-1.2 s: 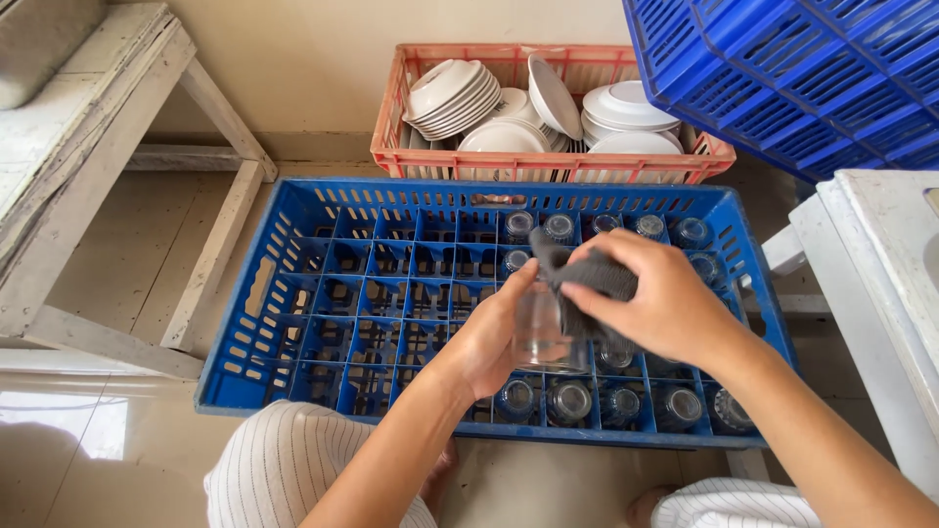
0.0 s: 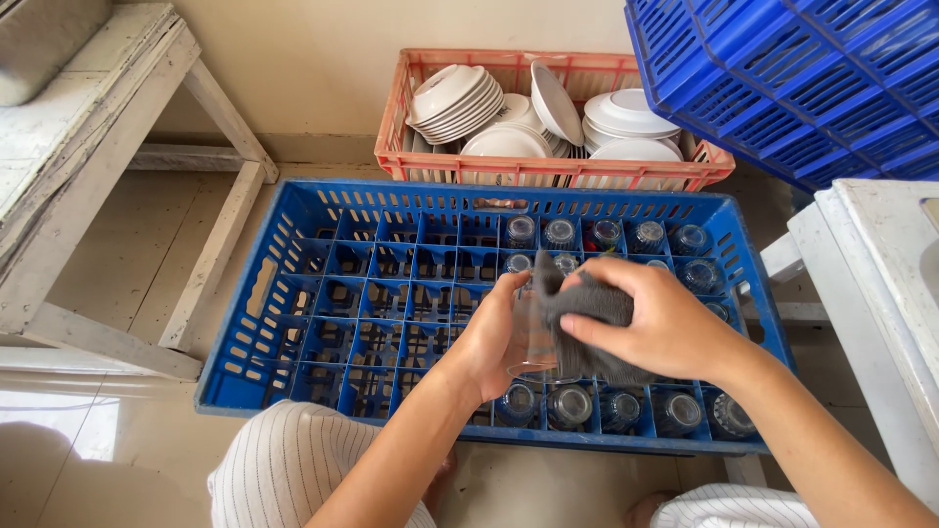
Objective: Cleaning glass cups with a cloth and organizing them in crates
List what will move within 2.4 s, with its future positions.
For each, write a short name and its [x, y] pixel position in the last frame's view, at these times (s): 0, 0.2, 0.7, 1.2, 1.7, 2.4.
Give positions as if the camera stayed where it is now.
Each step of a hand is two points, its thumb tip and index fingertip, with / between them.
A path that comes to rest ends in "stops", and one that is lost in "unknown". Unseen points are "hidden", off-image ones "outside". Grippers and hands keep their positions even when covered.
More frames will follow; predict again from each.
dark gray cloth: [585, 317] [598, 308] [594, 309] [591, 335] [603, 303] [602, 312]
left hand: [532, 264]/[550, 292] [534, 265]/[554, 285] [530, 258]/[551, 289] [551, 253]/[553, 285] [534, 261]/[557, 295] [526, 260]/[556, 296]
right hand: [572, 322]/[563, 303] [575, 300]/[572, 288] [567, 307]/[566, 297] [565, 331]/[557, 320] [576, 293]/[576, 283] [577, 309]/[576, 301]

